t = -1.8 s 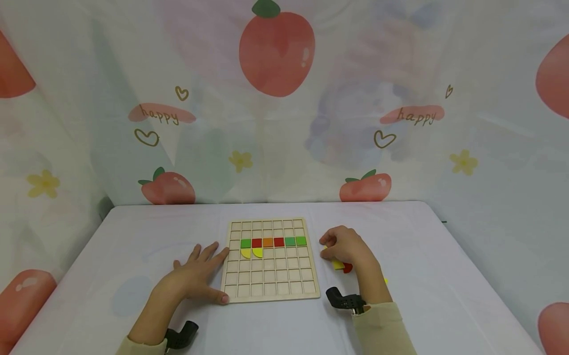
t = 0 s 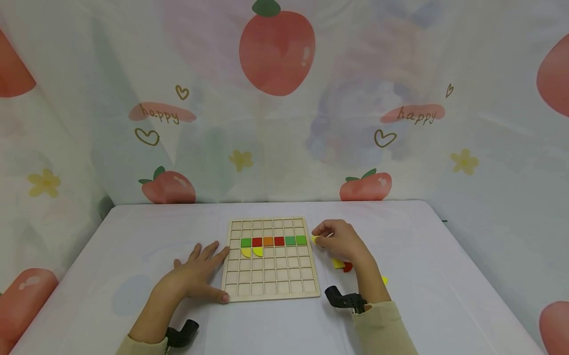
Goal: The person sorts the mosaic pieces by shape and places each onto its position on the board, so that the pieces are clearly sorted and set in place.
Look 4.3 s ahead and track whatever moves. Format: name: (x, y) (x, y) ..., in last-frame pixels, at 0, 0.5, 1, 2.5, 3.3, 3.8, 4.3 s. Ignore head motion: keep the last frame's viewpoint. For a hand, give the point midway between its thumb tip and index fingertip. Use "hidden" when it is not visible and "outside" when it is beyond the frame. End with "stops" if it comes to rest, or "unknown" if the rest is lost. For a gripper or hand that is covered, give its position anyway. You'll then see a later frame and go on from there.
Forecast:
yellow quarter-circle mosaic piece: (316, 240) (315, 237) (313, 238) (297, 242) (291, 244) (287, 248) (282, 248)
right hand: (325, 237) (324, 236) (322, 236) (307, 242) (302, 244) (297, 247) (294, 248)

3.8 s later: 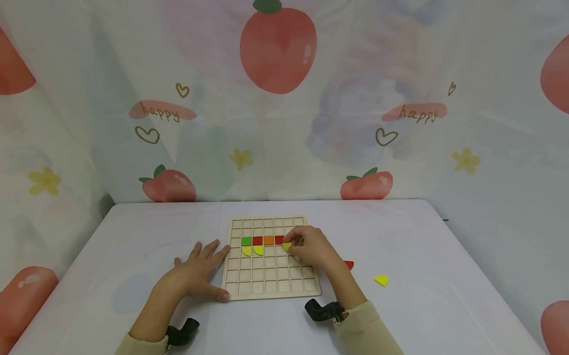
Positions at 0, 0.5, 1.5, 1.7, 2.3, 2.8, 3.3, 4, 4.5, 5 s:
yellow quarter-circle mosaic piece: (287, 247) (283, 247) (276, 248) (273, 249) stops
right hand: (298, 246) (294, 247) (286, 246) (283, 247) (282, 248) (284, 252) (285, 251) (297, 238) (320, 234) (335, 232)

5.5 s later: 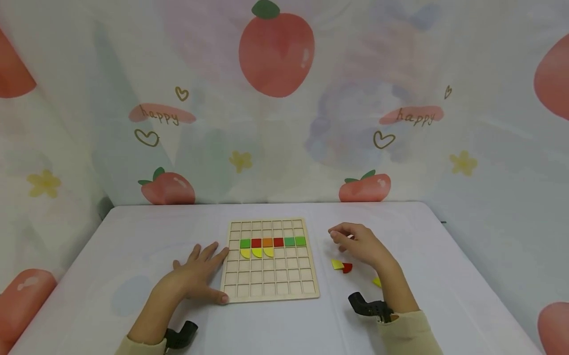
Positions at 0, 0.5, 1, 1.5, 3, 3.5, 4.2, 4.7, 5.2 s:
yellow quarter-circle mosaic piece: (337, 264) (337, 264) (337, 264) (337, 264) (332, 258) (331, 254) (336, 252) (332, 244) (328, 247)
right hand: (338, 234) (343, 235) (343, 240) (341, 247) (339, 253) (339, 252) (342, 254) (340, 245) (338, 246)

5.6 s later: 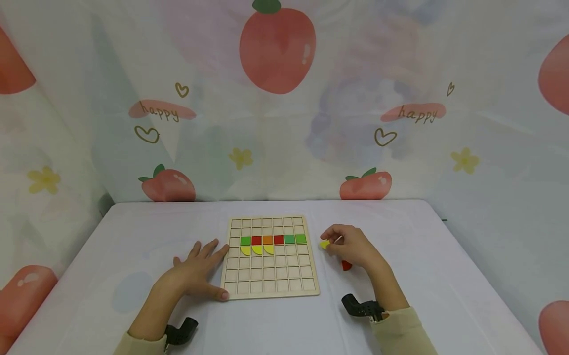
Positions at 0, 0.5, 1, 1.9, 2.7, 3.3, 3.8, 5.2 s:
yellow quarter-circle mosaic piece: (325, 244) (323, 244) (321, 244) (314, 246) (309, 247) (303, 249) (300, 246) (283, 245)
right hand: (335, 243) (333, 244) (330, 244) (324, 245) (317, 247) (313, 249) (310, 245) (293, 246)

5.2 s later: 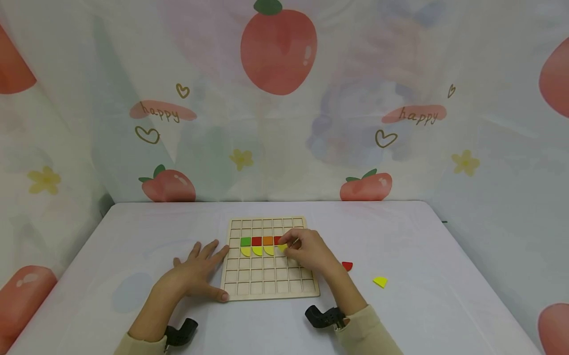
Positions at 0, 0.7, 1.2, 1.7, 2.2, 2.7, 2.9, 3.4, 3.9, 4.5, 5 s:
right hand: (293, 247) (292, 249) (292, 249) (295, 252) (294, 251) (295, 251) (295, 250) (307, 244) (320, 244) (332, 244) (339, 245)

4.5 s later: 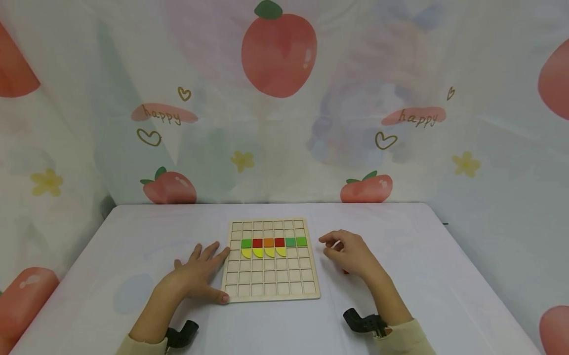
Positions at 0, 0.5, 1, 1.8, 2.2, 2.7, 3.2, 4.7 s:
right hand: (332, 246) (339, 247) (344, 249) (348, 253) (350, 255) (350, 259) (350, 263) (349, 264)

